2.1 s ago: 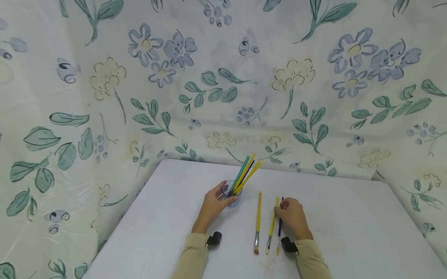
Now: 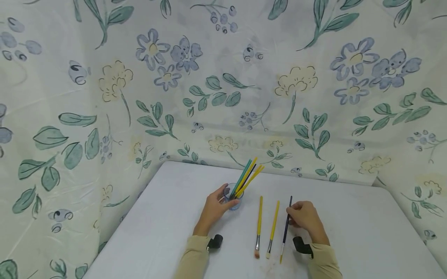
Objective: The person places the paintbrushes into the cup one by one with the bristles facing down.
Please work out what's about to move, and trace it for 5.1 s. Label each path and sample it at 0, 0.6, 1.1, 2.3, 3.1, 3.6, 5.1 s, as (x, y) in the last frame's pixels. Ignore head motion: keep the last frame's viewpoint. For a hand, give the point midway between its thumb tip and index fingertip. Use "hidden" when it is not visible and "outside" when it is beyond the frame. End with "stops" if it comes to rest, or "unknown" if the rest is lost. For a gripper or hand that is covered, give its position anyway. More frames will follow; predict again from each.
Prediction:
thin black paintbrush: (286, 228) (276, 212) (272, 201) (254, 180) (254, 170) (248, 174) (245, 183)
right hand: (276, 209) (271, 197) (266, 186) (248, 170) (250, 160) (242, 163) (236, 176)

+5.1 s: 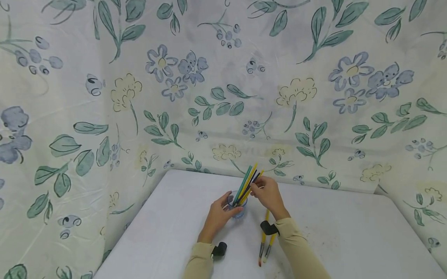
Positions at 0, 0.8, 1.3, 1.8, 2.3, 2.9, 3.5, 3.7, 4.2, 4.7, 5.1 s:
slim yellow paintbrush with pale bristles: (272, 238) (272, 238) (272, 238) (272, 238) (272, 238) (275, 235) (281, 242) (282, 244) (282, 231) (276, 213) (271, 198)
right hand: (239, 184) (253, 194) (271, 206) (277, 206) (277, 206) (270, 213) (270, 223) (269, 223) (273, 210) (274, 193) (271, 181)

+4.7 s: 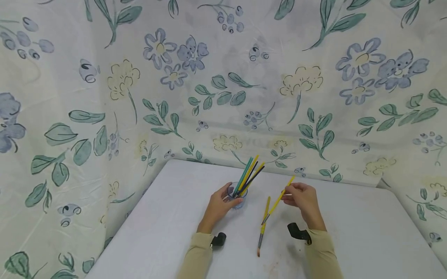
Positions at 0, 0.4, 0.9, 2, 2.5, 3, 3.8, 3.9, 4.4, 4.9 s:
slim yellow paintbrush with pale bristles: (276, 205) (271, 190) (264, 176) (254, 177) (251, 182) stops
right hand: (274, 185) (272, 173) (263, 163) (250, 166) (253, 167) (263, 180) (260, 204) (259, 205) (258, 208) (257, 209)

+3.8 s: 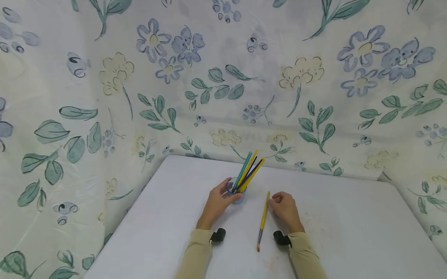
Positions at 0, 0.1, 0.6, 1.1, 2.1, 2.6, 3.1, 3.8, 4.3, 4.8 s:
thick yellow paintbrush with brown bristles: (263, 221) (263, 221) (264, 224) (270, 226) (266, 219) (260, 207) (258, 200) (256, 197) stops
right hand: (259, 199) (258, 200) (257, 203) (257, 204) (257, 196) (258, 187) (257, 181) stops

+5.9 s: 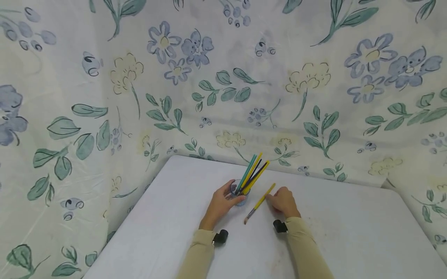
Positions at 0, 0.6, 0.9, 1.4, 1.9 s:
thick yellow paintbrush with brown bristles: (259, 203) (266, 206) (274, 176) (261, 167) (254, 179)
right hand: (258, 198) (257, 194) (268, 169) (252, 163) (249, 170)

